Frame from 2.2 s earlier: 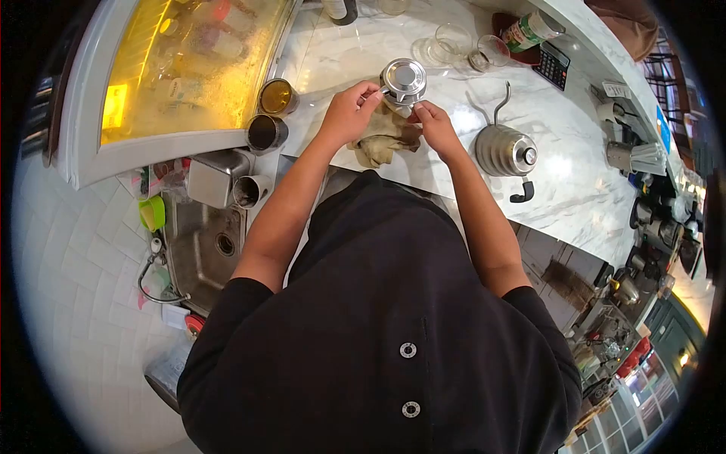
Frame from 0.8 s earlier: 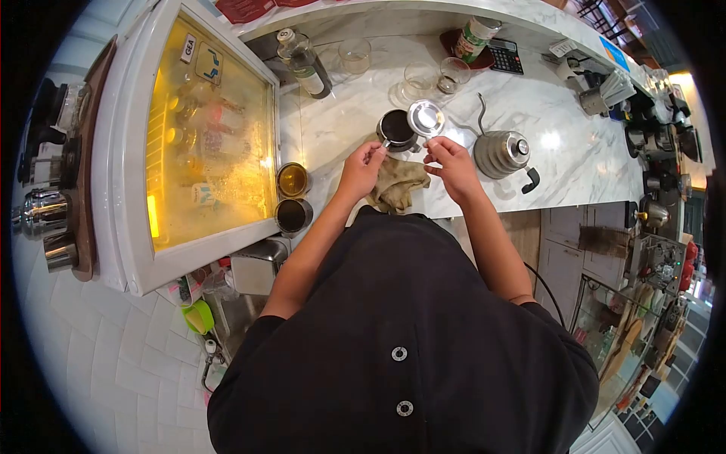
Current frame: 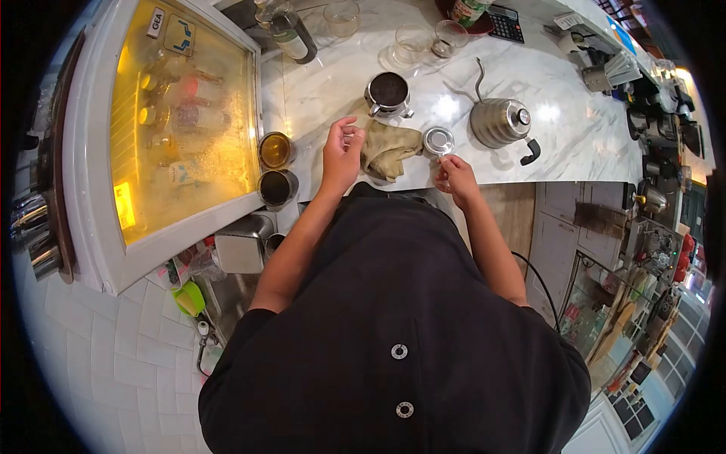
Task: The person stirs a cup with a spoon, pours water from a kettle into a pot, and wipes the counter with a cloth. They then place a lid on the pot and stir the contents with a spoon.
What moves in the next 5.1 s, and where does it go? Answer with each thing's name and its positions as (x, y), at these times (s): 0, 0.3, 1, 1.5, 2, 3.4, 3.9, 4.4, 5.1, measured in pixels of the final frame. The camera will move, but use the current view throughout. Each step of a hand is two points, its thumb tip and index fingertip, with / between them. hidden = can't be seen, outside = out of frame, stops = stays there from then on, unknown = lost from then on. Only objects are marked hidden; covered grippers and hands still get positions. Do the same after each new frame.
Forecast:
round steel lid: (438, 141) (440, 152) (439, 172) (434, 165) (440, 171) stops
long metal bar spoon: hidden hidden hidden (294, 251) (294, 251) (264, 231) (300, 242) (321, 220) (401, 179)
left hand: (361, 132)/(355, 120) (370, 143)/(362, 129) (414, 196)/(403, 173) (422, 208)/(415, 192) (405, 226)/(398, 215) (287, 265)/(287, 263) (287, 262)/(288, 261) (287, 262)/(289, 261) (303, 260)/(303, 255)
right hand: (441, 157)/(437, 163) (446, 170)/(441, 176) (449, 192)/(444, 197) (442, 195)/(438, 198) (449, 209)/(445, 210) (247, 246)/(249, 235) (282, 264)/(277, 260) (301, 240)/(303, 237) (411, 186)/(402, 187)

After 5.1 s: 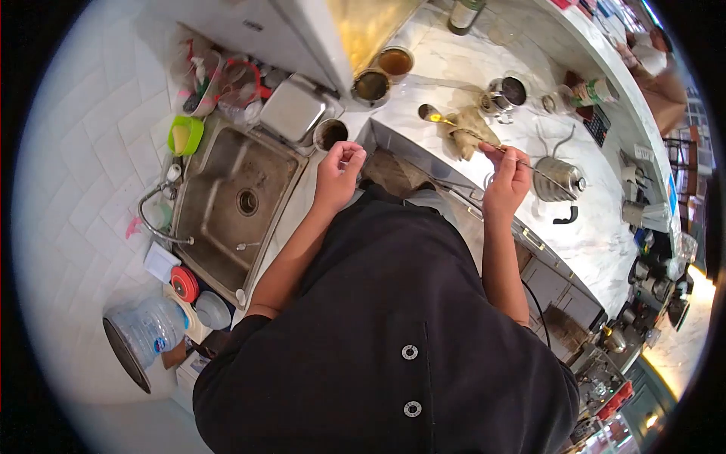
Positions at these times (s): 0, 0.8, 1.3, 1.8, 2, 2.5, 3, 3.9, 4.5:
long metal bar spoon: (495, 148) (564, 133) (554, 128) (550, 127) (550, 126) (550, 123) (553, 95) (566, 103) (559, 107)
left hand: (360, 152)/(359, 151) (476, 119)/(471, 112) (494, 98)/(485, 87) (493, 96)/(488, 95) stops
right hand: (511, 151)/(501, 149) (570, 132)/(562, 125) (557, 120)/(553, 113) (551, 114)/(546, 108) (549, 115)/(548, 110) (544, 108)/(547, 109) (550, 83)/(552, 89) (574, 95)/(576, 98) (560, 92)/(561, 96)

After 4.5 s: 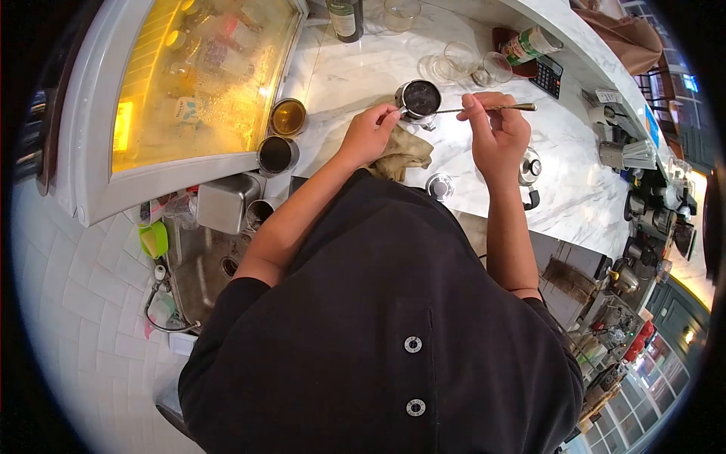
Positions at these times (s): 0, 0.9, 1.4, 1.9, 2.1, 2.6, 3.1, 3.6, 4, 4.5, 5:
long metal bar spoon: (474, 109) (486, 97) (478, 114) (470, 107) (468, 92) (481, 102) (474, 88) (482, 111) (476, 95) (487, 109) (479, 106)
right hand: (465, 100)/(468, 104) (491, 92)/(489, 94) (476, 112)/(483, 114) (460, 99)/(465, 92) (467, 87)/(465, 80) (489, 98)/(488, 88) (482, 85)/(480, 73) (491, 106)/(490, 93) (483, 91)/(480, 78) (502, 109)/(499, 96) (483, 106)/(483, 95)

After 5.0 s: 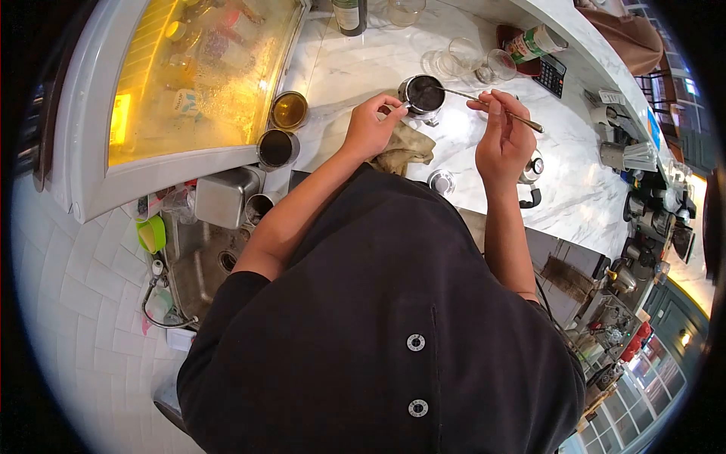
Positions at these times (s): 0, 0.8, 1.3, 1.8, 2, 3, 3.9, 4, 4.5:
long metal bar spoon: (485, 103) (480, 108) (488, 100) (490, 112) (484, 121) (495, 123) (503, 118) (504, 118) (506, 134)
olive-beige cloth: (405, 148) (405, 148) (405, 148) (404, 145) (403, 149) (362, 97) (355, 100) stops
small steel coffee filter pot: (424, 94) (424, 94) (424, 94) (424, 94) (424, 94) (424, 94) (424, 94) (423, 96) (425, 114)
left hand: (405, 112)/(400, 107) (404, 111)/(399, 108) (406, 113)/(400, 111) (398, 141)/(388, 114) (392, 168)/(396, 139) (366, 111)/(354, 94) (437, 131)/(435, 123) (437, 129)/(439, 124) (416, 143)/(420, 145)
right hand: (489, 103)/(489, 92) (487, 100)/(488, 88) (499, 101)/(502, 90) (498, 111)/(500, 102) (490, 119)/(491, 109) (499, 122)/(496, 113) (510, 118)/(504, 111) (511, 118)/(504, 110) (517, 133)/(508, 121)

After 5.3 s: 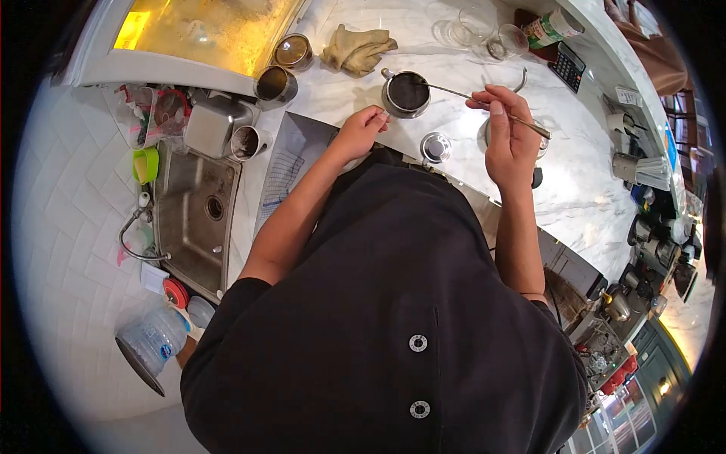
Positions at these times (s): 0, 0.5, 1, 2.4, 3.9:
long metal bar spoon: (482, 102) (485, 107) (478, 108) (481, 102) (466, 97)
left hand: (384, 116)/(388, 121) (374, 109)/(377, 113) (375, 109)/(378, 112) (394, 61)/(404, 53) (370, 99)/(370, 90)
right hand: (494, 104)/(485, 88) (495, 110)/(487, 91) (485, 111)/(476, 96) (485, 104)/(476, 87) (466, 95)/(458, 83)

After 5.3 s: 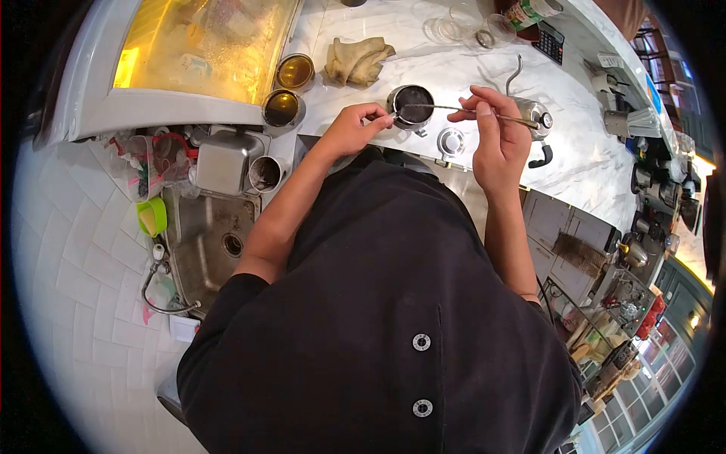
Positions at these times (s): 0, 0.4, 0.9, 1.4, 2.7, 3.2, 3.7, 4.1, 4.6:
long metal bar spoon: (467, 110) (478, 105) (469, 119) (482, 100) (481, 112) (469, 122) (482, 109) (472, 123) (475, 107)
right hand: (480, 105)/(468, 90) (489, 102)/(482, 88) (471, 109)/(462, 94) (499, 99)/(489, 82) (494, 109)/(487, 93) (478, 113)/(470, 94) (509, 110)/(500, 90) (484, 117)/(475, 102) (498, 105)/(490, 92)

